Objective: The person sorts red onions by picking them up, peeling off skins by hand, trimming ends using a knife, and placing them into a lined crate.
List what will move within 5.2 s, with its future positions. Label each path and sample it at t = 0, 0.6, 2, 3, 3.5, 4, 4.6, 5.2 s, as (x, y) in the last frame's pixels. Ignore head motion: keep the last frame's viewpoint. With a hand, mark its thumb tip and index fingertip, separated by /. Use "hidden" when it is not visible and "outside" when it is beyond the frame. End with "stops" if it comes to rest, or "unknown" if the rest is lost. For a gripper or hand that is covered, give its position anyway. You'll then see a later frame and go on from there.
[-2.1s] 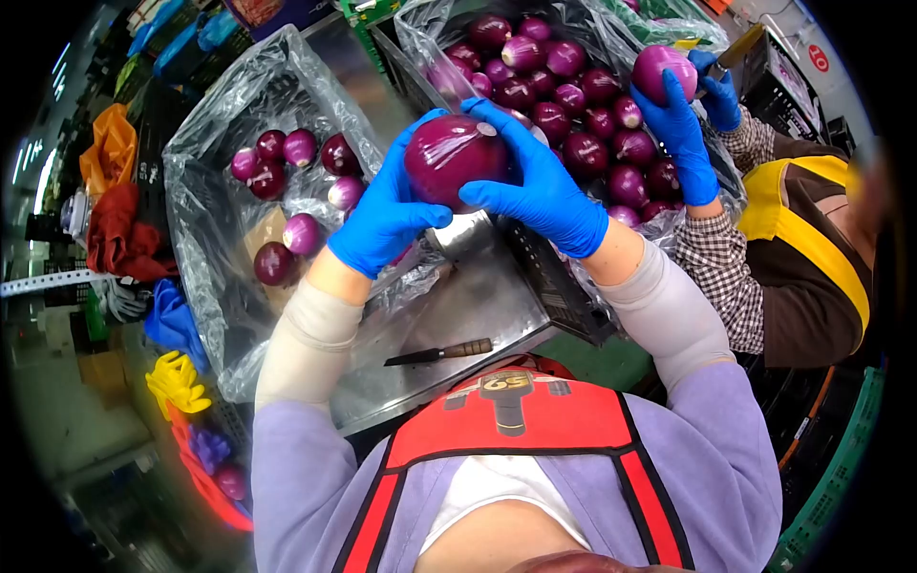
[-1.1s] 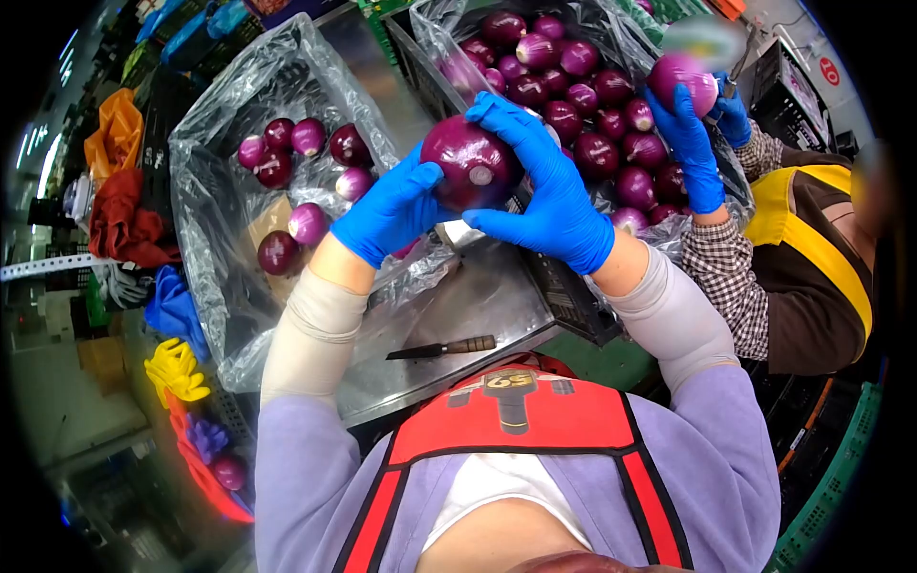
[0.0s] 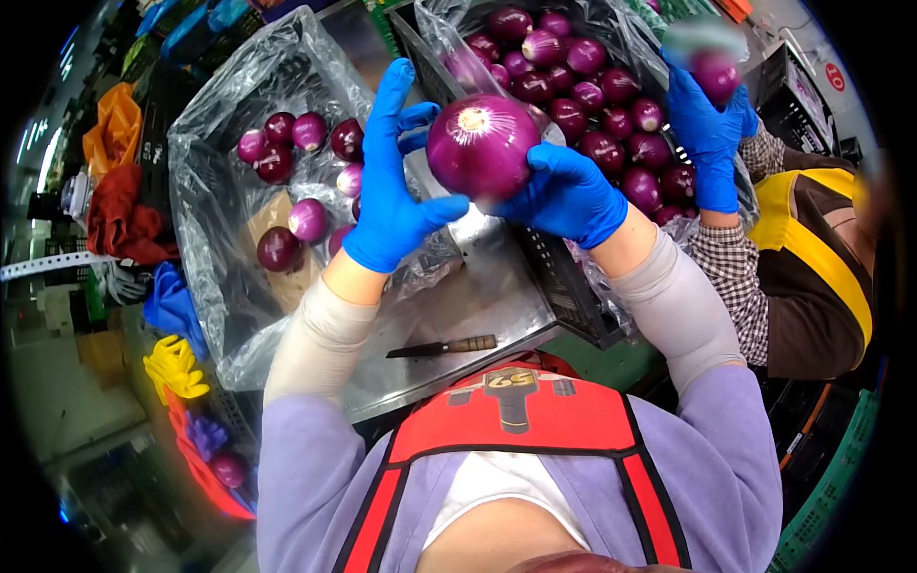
peeled red onion: (483, 146) (494, 127) (478, 146) (422, 118) (308, 178) (312, 173) stops
left hand: (491, 214)/(410, 74) (440, 129)/(457, 114) (457, 171)/(453, 108) (406, 138)/(404, 93) (325, 192)/(290, 159) (330, 189)/(289, 150) (335, 192)/(294, 158) (372, 153)/(344, 95)
right hand: (534, 153)/(473, 125) (491, 179)/(523, 79) (489, 204)/(489, 98) (502, 158)/(514, 74) (544, 138)/(557, 109) (545, 174)/(560, 150) (538, 169)/(557, 142) (540, 132)/(571, 107)

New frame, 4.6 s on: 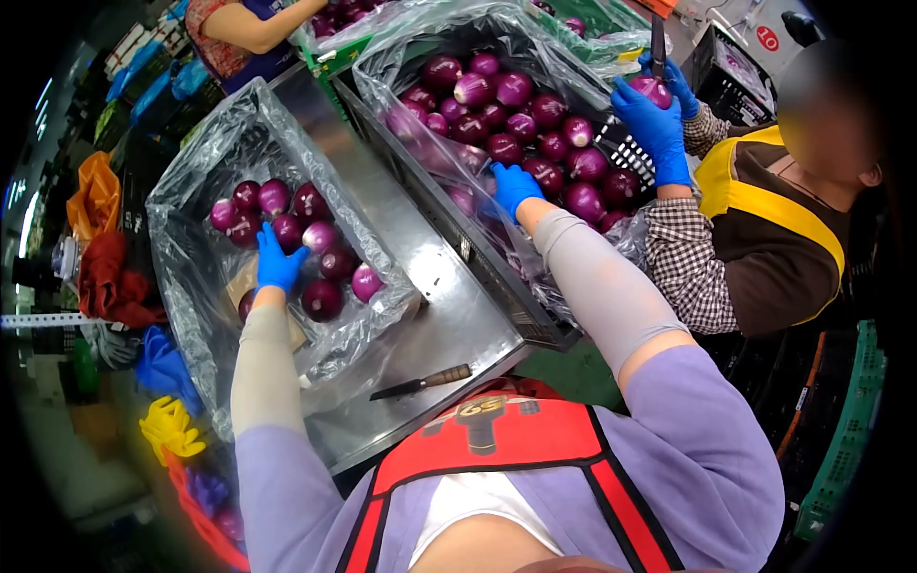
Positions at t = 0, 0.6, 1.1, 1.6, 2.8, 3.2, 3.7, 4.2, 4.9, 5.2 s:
dark red onion: hidden (496, 149) (415, 176) (407, 194) (414, 197) (405, 193) (548, 103) (560, 136) (540, 84) (564, 86)
left hand: (305, 249)/(263, 221) (329, 205)/(299, 156) (364, 182)/(408, 170) (363, 195)/(405, 179) (392, 199)/(409, 180) (374, 195)/(403, 186) (389, 193)/(407, 178) (394, 196)/(408, 179) (439, 218)/(443, 181) (519, 187)/(527, 172)
right hand: (485, 199)/(498, 171) (478, 164)/(504, 135) (417, 222)/(420, 128) (414, 234)/(408, 146) (424, 180)/(408, 154) (418, 239)/(401, 146) (525, 103)/(567, 93) (539, 129)/(580, 132) (532, 92)/(561, 75) (552, 87)/(574, 81)

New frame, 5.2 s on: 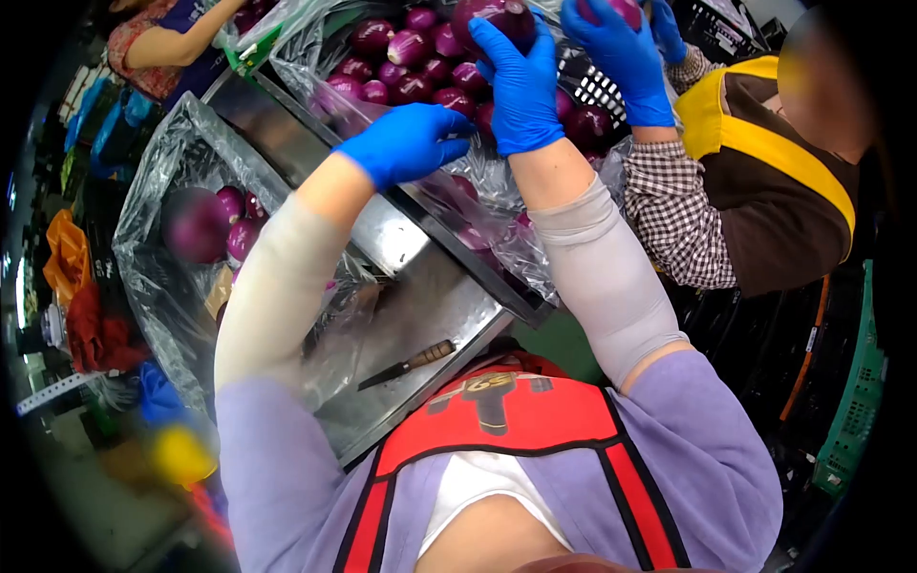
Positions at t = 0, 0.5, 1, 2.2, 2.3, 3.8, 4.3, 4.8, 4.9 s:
dark red onion: (493, 23) (490, 28) (476, 25) (486, 27) (487, 26) (485, 29) (484, 25) (472, 35) (474, 31)
large glossy red onion: hidden hidden hidden hidden hidden hidden (470, 123) (326, 126) (312, 146)
left hand: (461, 149)/(470, 128) (508, 131)/(507, 120) (508, 128)/(508, 114) (508, 131)/(508, 110) (508, 131)/(509, 110) (502, 142)/(506, 111) (487, 140)/(479, 87) (272, 120)/(312, 101) (253, 148)/(300, 126)
right hand: (475, 27)/(508, 15) (463, 33)/(523, 15) (444, 35)/(502, 14) (447, 42)/(521, 13) (446, 42)/(522, 10) (445, 45)/(518, 12) (448, 43)/(519, 8) (444, 47)/(491, 18) (448, 42)/(486, 20)

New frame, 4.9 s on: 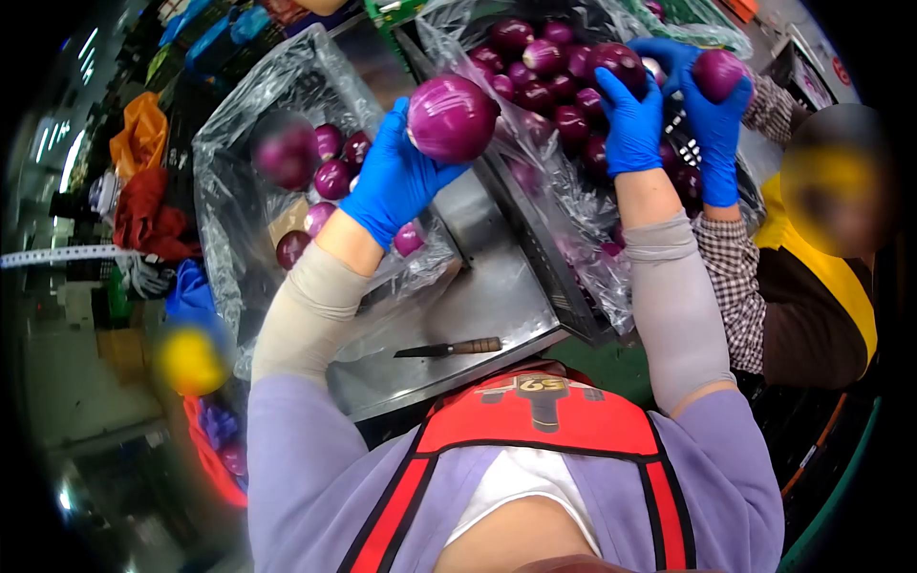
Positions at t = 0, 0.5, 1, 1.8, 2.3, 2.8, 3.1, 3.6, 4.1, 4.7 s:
dark red onion: (618, 70) (582, 74) (601, 75) (598, 78) (632, 77) (645, 81) (647, 79) (629, 74) (635, 74) hidden
large glossy red onion: (451, 119) (425, 130) (433, 141) (416, 132) (400, 128) (401, 130) (397, 126) (403, 133) (390, 139) (422, 145)
left hand: (398, 99)/(443, 96) (402, 145)/(425, 129) (467, 181)/(405, 109) (355, 129)/(436, 112) (341, 127)/(427, 108) (348, 127)/(431, 112) (348, 124)/(432, 113) (336, 131)/(422, 108) (335, 122)/(438, 117) (386, 159)/(428, 120)
right hand: (595, 73)/(629, 62) (592, 78)/(586, 71) (607, 76)/(609, 70) (603, 77)/(607, 71) (622, 75)/(646, 72) (631, 75)/(660, 75) (673, 75)/(648, 71) (656, 71)/(632, 71) (641, 67)/(641, 64) (615, 67)/(659, 58)

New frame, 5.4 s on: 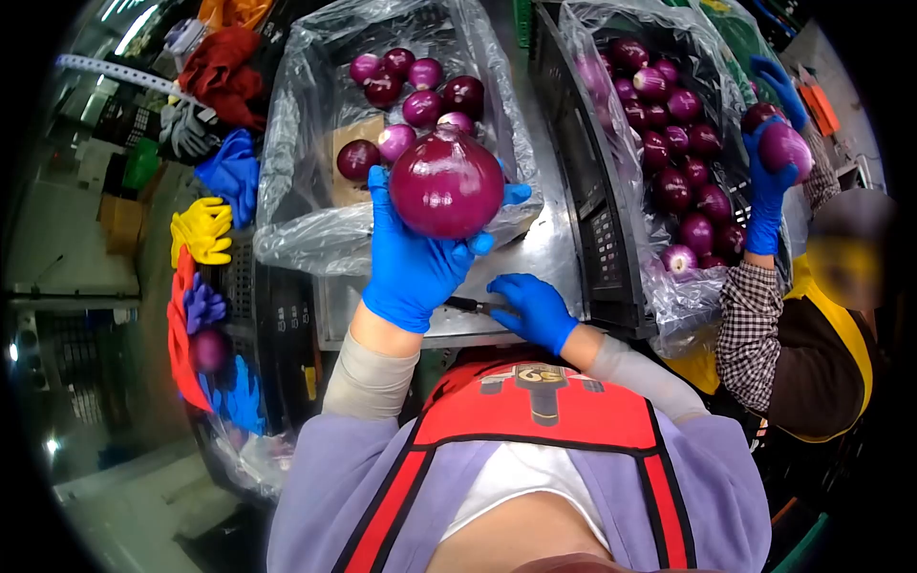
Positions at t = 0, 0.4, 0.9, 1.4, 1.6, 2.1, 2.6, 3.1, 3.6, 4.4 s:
large glossy red onion: (446, 185) (432, 199) (420, 196) (420, 195) (443, 224) (448, 246) (452, 244) (436, 268) (430, 292) (428, 301)
wooden-handled knife: (480, 307) (480, 306) (520, 319) (578, 262) (581, 250) (519, 258) (504, 264) (494, 281) (493, 305) (491, 307)
left hand: (367, 167)/(468, 147) (353, 194)/(446, 163) (355, 187)/(462, 173) (357, 192)/(461, 177) (371, 213)/(446, 185) (450, 273)/(440, 186) (437, 231)/(434, 179) (436, 262)/(418, 199) (397, 325)/(435, 219) (378, 290)/(457, 236)
right hand: (494, 312)/(492, 290) (493, 320)/(490, 303) (540, 341)/(535, 337) (560, 310)/(565, 303) (556, 290)/(556, 251) (540, 285)/(544, 249) (527, 284)/(531, 246) (515, 307)/(515, 269) (520, 326)/(518, 291) (520, 326)/(513, 289)

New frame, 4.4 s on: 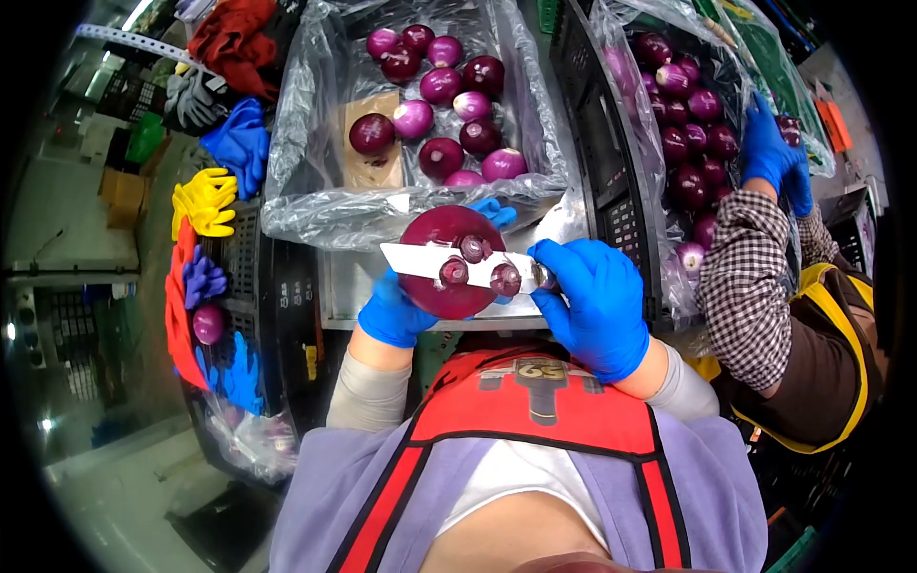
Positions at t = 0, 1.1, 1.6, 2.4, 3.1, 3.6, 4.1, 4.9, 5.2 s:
large glossy red onion: (451, 261) (452, 259) (451, 268) (470, 280) (407, 243) (401, 225) (398, 237) (401, 248) (402, 245)
wooden-handled knife: (509, 272) (492, 273) (492, 277) (504, 250) (533, 268) (524, 294) (514, 289) (493, 278) (487, 289)
left hand: (404, 245)/(479, 199) (398, 255)/(481, 212) (380, 221)/(494, 238) (479, 294)/(485, 237) (330, 236)/(441, 202) (409, 280)/(385, 164) (411, 303)/(379, 173) (391, 292)/(390, 188) (381, 278)/(396, 182)
right hand: (539, 291)/(537, 250) (527, 286)/(520, 245) (531, 294)/(518, 248) (535, 269)/(529, 228) (533, 299)/(527, 287) (543, 332)/(522, 324) (534, 324)/(515, 319) (515, 297)/(511, 265) (500, 329)/(487, 304)

